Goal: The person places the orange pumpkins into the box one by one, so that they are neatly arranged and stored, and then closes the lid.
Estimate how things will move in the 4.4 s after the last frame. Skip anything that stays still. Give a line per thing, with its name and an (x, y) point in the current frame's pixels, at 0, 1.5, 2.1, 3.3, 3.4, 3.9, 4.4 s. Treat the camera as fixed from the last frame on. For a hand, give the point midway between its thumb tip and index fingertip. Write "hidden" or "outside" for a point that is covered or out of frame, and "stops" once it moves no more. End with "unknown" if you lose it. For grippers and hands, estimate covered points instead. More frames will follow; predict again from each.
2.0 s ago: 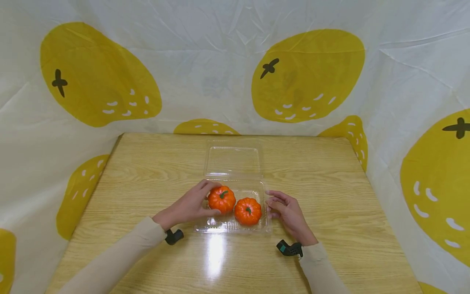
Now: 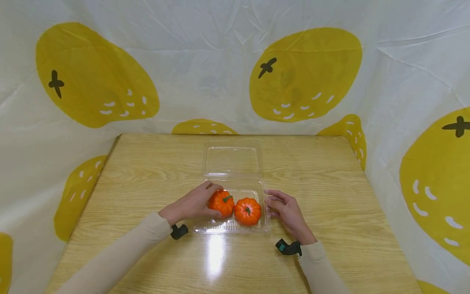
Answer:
left hand: (226, 204) (211, 169) (200, 160) (203, 160) (203, 160) stops

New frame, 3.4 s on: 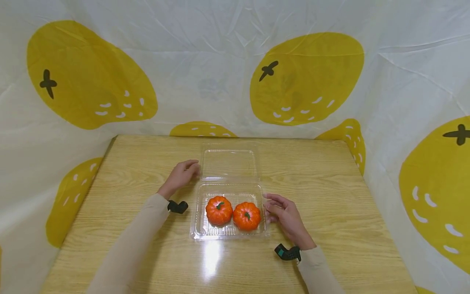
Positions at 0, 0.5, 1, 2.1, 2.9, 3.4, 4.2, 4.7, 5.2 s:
left hand: (201, 163) (204, 163) (205, 162) (202, 159) (202, 154) (201, 150) (199, 148) (199, 152) (199, 157)

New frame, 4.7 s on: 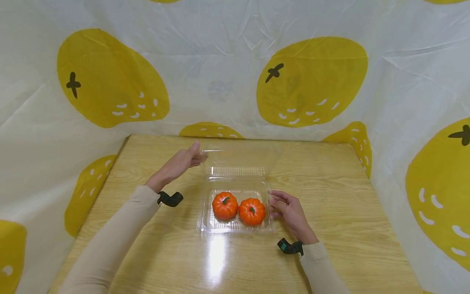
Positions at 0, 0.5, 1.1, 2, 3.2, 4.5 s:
left hand: (207, 150) (207, 154) (213, 167) (213, 182) (212, 196) (214, 197)
right hand: (275, 197) (275, 197) (275, 197) (275, 196) (279, 200) (275, 216)

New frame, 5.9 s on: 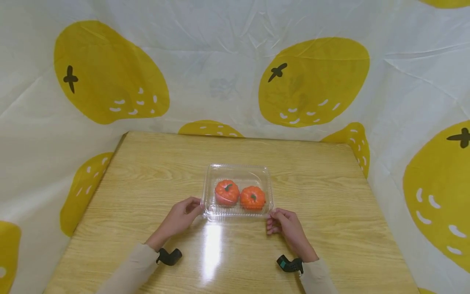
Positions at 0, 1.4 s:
left hand: (208, 206) (210, 216)

